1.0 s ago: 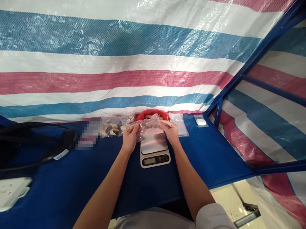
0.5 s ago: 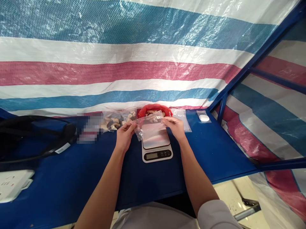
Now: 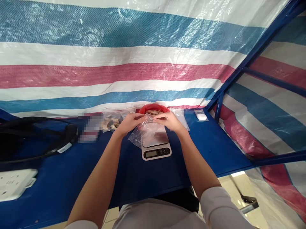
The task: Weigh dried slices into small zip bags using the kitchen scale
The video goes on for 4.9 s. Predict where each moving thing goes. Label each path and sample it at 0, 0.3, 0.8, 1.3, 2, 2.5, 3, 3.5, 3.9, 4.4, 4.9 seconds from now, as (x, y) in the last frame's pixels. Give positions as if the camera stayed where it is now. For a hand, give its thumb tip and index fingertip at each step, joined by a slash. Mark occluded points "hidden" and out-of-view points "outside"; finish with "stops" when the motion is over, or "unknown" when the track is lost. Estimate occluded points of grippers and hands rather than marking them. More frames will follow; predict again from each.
empty clear zip bag: (143, 132) (146, 132) (148, 132) (148, 135) (155, 131) (179, 120) (179, 117) (177, 117) (177, 119) stops
left hand: (149, 118)/(149, 120) (145, 117)/(145, 119) (143, 120)/(143, 120) (145, 121)/(144, 121) (153, 120)/(152, 124) (173, 120)/(174, 121) (181, 130)/(180, 128) (182, 131)/(180, 128) (181, 132)/(178, 128) (170, 126)/(169, 123) (137, 135)/(138, 130)
right hand: (153, 122)/(151, 119) (153, 120)/(151, 117) (154, 118)/(154, 117) (150, 122)/(150, 120) (162, 118)/(160, 119) (184, 109)/(182, 111) (180, 107)/(179, 108) (176, 116)/(172, 113) (174, 118)/(170, 115) (177, 117)/(173, 113) (172, 136)/(168, 131)

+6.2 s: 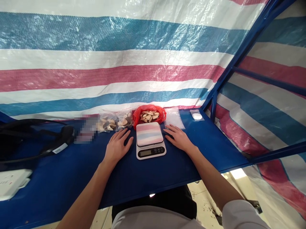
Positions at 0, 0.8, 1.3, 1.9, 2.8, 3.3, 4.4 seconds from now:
clear zip bag for dried slices: (124, 120) (124, 120) (125, 120) (126, 119) (140, 128) stops
left hand: (132, 137)/(131, 131) (131, 124)/(133, 119) (130, 124)/(130, 120) (129, 124)/(127, 120) (127, 124)/(132, 123) (127, 126)/(128, 123) (140, 118)/(141, 122)
right hand: (166, 135)/(163, 130) (165, 132)/(161, 129) (165, 132)/(161, 129) (156, 126)/(150, 123) (151, 122)/(151, 118) (148, 123)/(147, 120) (141, 123)/(141, 123)

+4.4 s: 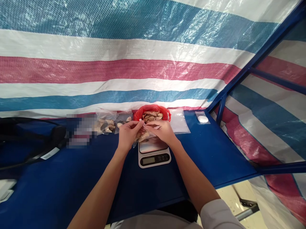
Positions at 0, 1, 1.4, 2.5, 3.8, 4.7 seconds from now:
left hand: (145, 122)/(144, 126) (147, 127)/(147, 129) (148, 128)/(147, 131) (147, 128)/(147, 130) (146, 128)/(146, 128) (142, 130)/(143, 123)
right hand: (145, 127)/(145, 127) (149, 128)/(147, 128) (149, 128)/(147, 127) (149, 128)/(149, 130) (152, 128)/(151, 128) (154, 127)/(153, 126)

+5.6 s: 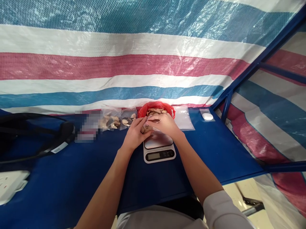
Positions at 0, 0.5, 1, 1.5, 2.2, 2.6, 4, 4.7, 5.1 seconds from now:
clear zip bag for dried slices: (148, 128) (147, 127) (145, 123) (146, 112) (148, 104) (153, 102) (157, 100) (151, 102) (154, 102)
left hand: (152, 131)/(149, 116) (151, 129)/(146, 116) (148, 126)/(144, 121) (146, 115)/(141, 109) (149, 105)/(142, 96) (155, 99)/(149, 95) (156, 87)/(153, 94) (149, 89)/(146, 96) (153, 89)/(150, 97)
right hand: (148, 122)/(147, 123) (150, 121)/(149, 124) (156, 114)/(154, 115) (161, 107)/(159, 107) (162, 103)/(161, 103) (165, 103)/(163, 102) (167, 103)/(166, 103) (162, 106)/(160, 106) (164, 104)/(162, 105)

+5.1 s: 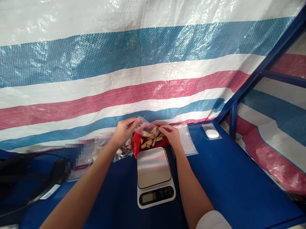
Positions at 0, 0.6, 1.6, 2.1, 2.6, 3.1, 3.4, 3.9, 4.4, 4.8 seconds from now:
left hand: (142, 120)/(142, 124) (145, 120)/(145, 124) (144, 122)/(143, 125) (144, 121)/(144, 123) (142, 119)/(141, 122) (139, 127)/(137, 129) (140, 124)/(139, 126) (138, 123)/(138, 125) (140, 120)/(139, 123) (141, 120)/(141, 122)
right hand: (160, 128)/(159, 128) (160, 129)/(159, 129) (159, 128)/(159, 127) (159, 127)/(159, 127) (159, 127)/(159, 127) (159, 128)/(158, 128) (155, 129)/(155, 129) (156, 129)/(155, 128) (154, 129)/(154, 129) (152, 131)/(152, 128)

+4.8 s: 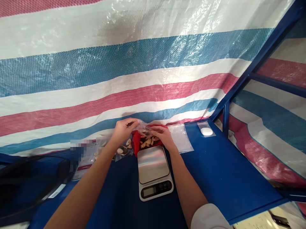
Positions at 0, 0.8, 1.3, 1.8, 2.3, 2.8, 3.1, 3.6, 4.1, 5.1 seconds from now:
left hand: (140, 122)/(140, 124) (138, 124)/(137, 124) (140, 130)/(140, 130) (138, 124)/(138, 127) (136, 124)/(136, 128) (130, 123)/(130, 128) (129, 124)/(130, 127) (130, 124)/(130, 128) (134, 126)/(135, 129) (130, 128)/(131, 131)
right hand: (151, 132)/(151, 128) (153, 130)/(152, 129) (151, 135)/(150, 127) (153, 134)/(151, 128) (150, 136)/(148, 129) (153, 135)/(150, 131) (153, 135)/(149, 133) (154, 137)/(148, 134) (149, 137)/(148, 133) (152, 135)/(150, 131)

